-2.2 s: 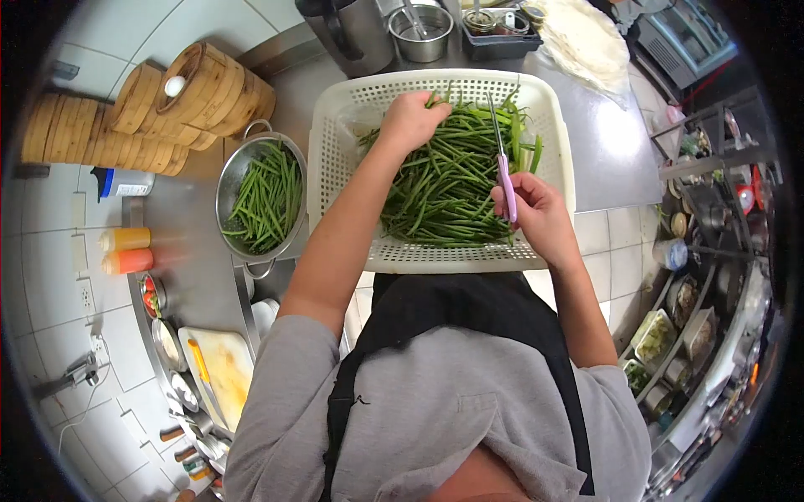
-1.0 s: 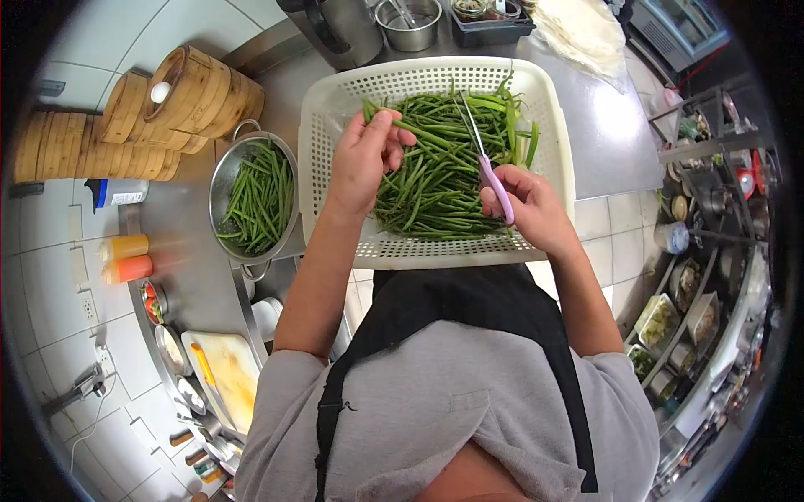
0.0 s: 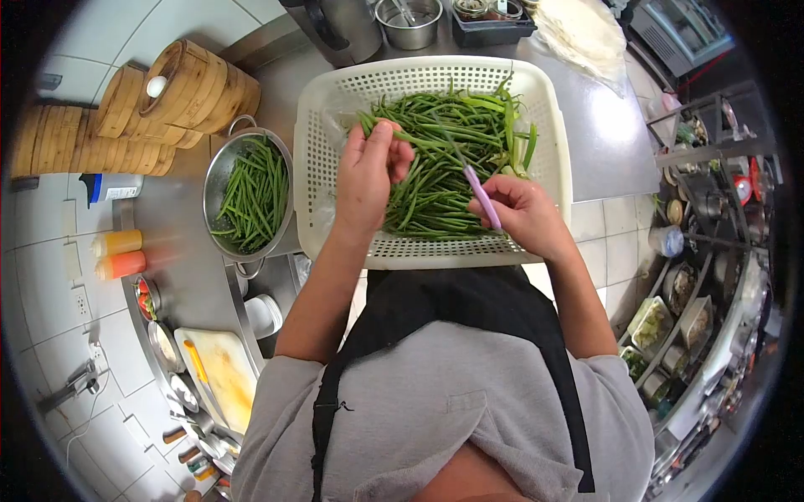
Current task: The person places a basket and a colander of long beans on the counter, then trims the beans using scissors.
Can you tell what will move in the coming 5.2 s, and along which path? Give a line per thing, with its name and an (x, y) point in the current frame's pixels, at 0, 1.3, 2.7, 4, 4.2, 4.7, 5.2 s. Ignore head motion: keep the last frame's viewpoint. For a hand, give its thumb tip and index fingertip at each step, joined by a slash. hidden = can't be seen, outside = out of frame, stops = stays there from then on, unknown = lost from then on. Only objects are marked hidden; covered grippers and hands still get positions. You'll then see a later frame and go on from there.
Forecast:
pink-handled scissors: (469, 171) (485, 157) (470, 167) (466, 171) (487, 150) (523, 132) (489, 153)
bunch of green beans: (392, 131) (400, 151) (405, 153) (383, 145) (373, 106) (434, 114) (415, 137)
left hand: (382, 122)/(394, 128) (403, 160)/(393, 156) (413, 162)/(401, 156) (384, 125)/(384, 136) (382, 97)/(388, 100) (450, 124)/(440, 117) (435, 145)/(425, 142)
right hand: (471, 201)/(478, 204) (477, 184)/(485, 187) (473, 197)/(482, 200) (472, 204)/(480, 202) (479, 183)/(484, 186) (513, 157)/(511, 166) (485, 180)/(489, 185)

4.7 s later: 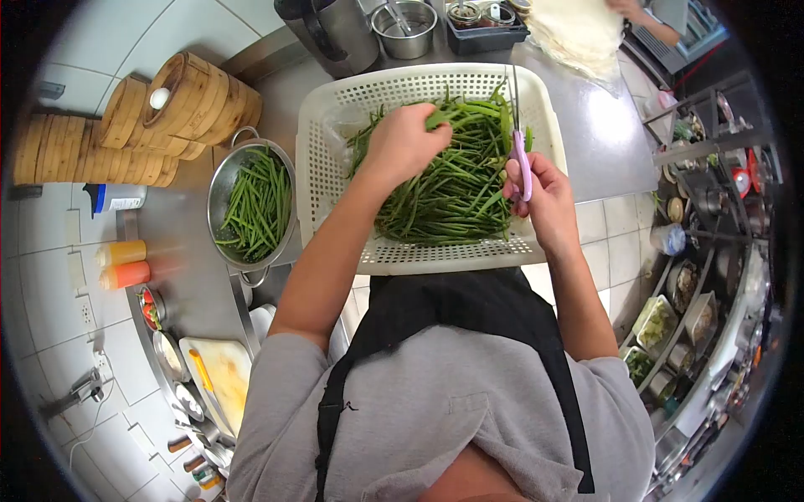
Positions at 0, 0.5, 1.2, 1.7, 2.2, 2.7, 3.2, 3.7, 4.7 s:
pink-handled scissors: (518, 136) (485, 157) (478, 168) (476, 165) (479, 160) (480, 161) (470, 175) (470, 170) (473, 167)
bunch of green beans: (431, 122) (413, 145) (387, 152) (393, 160) (377, 122) (386, 130) (404, 156) (401, 148) (370, 164)
left hand: (447, 131)/(437, 124) (433, 151)/(423, 149) (390, 127)/(390, 123) (398, 144)/(398, 138) (392, 117)/(378, 122) (419, 133)/(406, 130) (432, 169)/(416, 166) (419, 153)/(410, 153) (371, 135)/(377, 142)
right hand: (508, 160)/(507, 169) (482, 184)/(487, 189) (478, 194)/(479, 195) (475, 195)/(480, 198) (480, 187)/(479, 191) (478, 188)/(482, 194) (469, 203)/(478, 203) stops

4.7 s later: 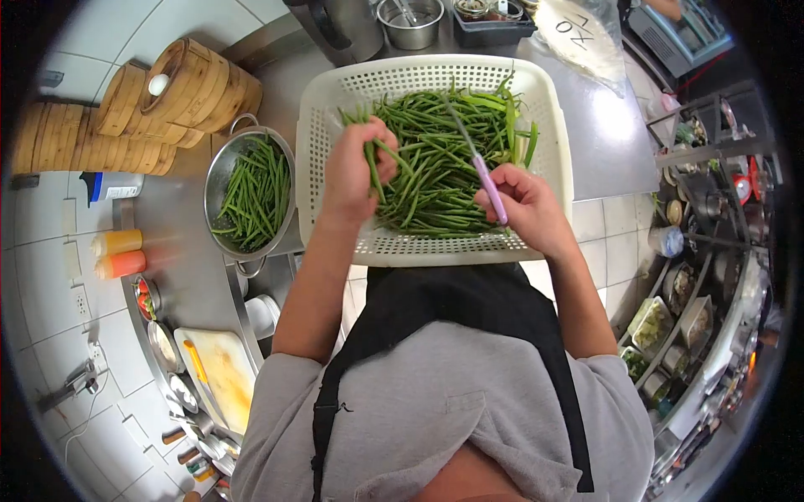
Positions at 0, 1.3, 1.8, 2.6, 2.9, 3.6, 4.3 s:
pink-handled scissors: (477, 159) (466, 177) (470, 171) (469, 174) (466, 173) (469, 173) (488, 148)
bunch of green beans: (373, 153) (390, 153) (395, 149) (407, 156) (411, 155) (379, 139) (399, 180)
left hand: (375, 124)/(381, 131) (424, 165)/(413, 161) (425, 156)/(419, 154) (437, 167)/(433, 158) (437, 166)/(431, 160) (392, 123)/(400, 122) (413, 185)/(391, 179)
right hand: (474, 194)/(481, 196) (469, 208)/(476, 204) (471, 201)/(480, 201) (471, 203)/(480, 204) (470, 202)/(480, 205) (470, 205)/(477, 200) (485, 178)/(489, 181)

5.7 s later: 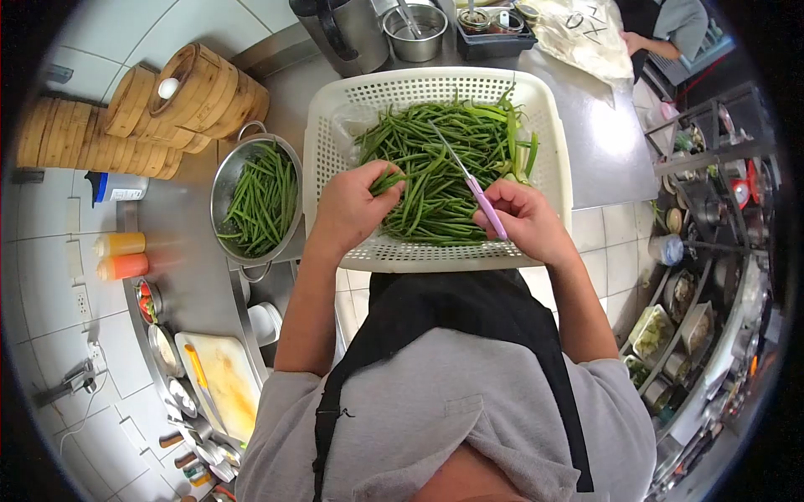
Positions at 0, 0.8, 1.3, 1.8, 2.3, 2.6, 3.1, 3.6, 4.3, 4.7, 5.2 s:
bunch of green beans: (383, 183) (372, 160) (394, 156) (388, 160) (396, 167) (261, 160) (254, 176) hidden hidden hidden hidden
small bunch of green beans: hidden hidden hidden hidden hidden hidden hidden hidden (411, 191) (409, 193) (381, 153)
left hand: (400, 184)/(394, 175) (399, 157)/(395, 157) (415, 160)/(413, 156) (409, 151)/(408, 142) (418, 168)/(421, 163) (279, 142)/(290, 158) (266, 161)/(249, 149) (378, 169)/(369, 168) (415, 194)/(413, 184) (414, 193)/(413, 184) (383, 152)/(387, 139)

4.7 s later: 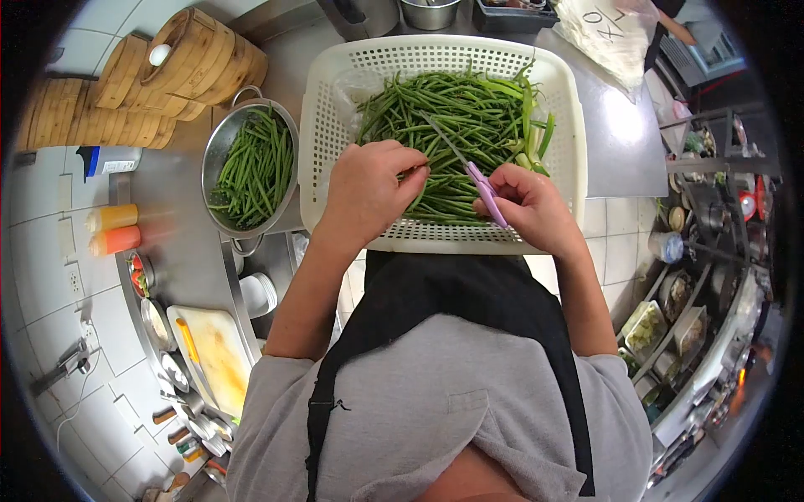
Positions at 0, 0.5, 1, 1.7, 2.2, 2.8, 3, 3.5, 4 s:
small bunch of green beans: (415, 167) (387, 123) (384, 123) (360, 120) (376, 130) (394, 143) (417, 161) (397, 136) (394, 122)
left hand: (421, 167)/(419, 158) (389, 122)/(394, 108) (387, 123)/(388, 109) (364, 108)/(380, 103) (362, 136)/(351, 131) (399, 144)/(388, 135) (419, 161)/(413, 151) (407, 143)/(408, 139) (396, 117)/(396, 117)

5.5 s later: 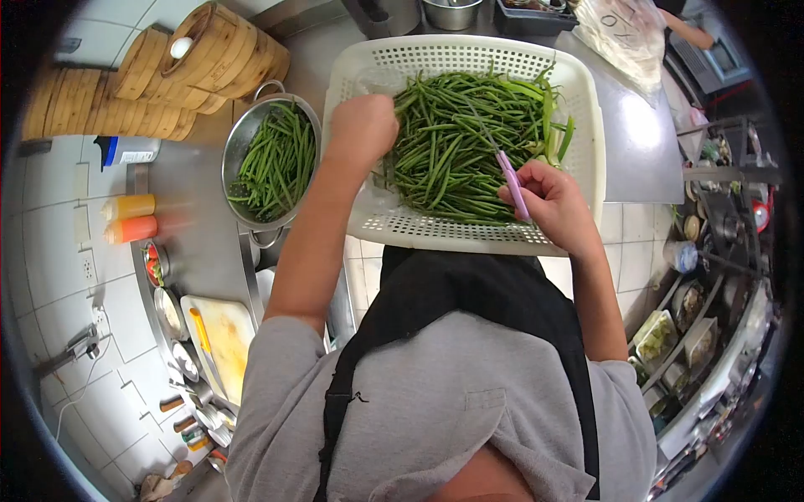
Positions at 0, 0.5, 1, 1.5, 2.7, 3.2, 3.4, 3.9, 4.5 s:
small bunch of green beans: hidden (396, 142) (446, 158) (400, 126) (436, 153) (371, 120) (370, 99) (392, 120) (413, 156)
left hand: (392, 115)/(379, 114) (403, 147)/(394, 143) (458, 166)/(444, 156) (393, 104)/(401, 105) (432, 138)/(439, 132) (381, 91)/(379, 128) (389, 82)/(380, 104) (398, 123)/(387, 122) (429, 156)/(427, 150)

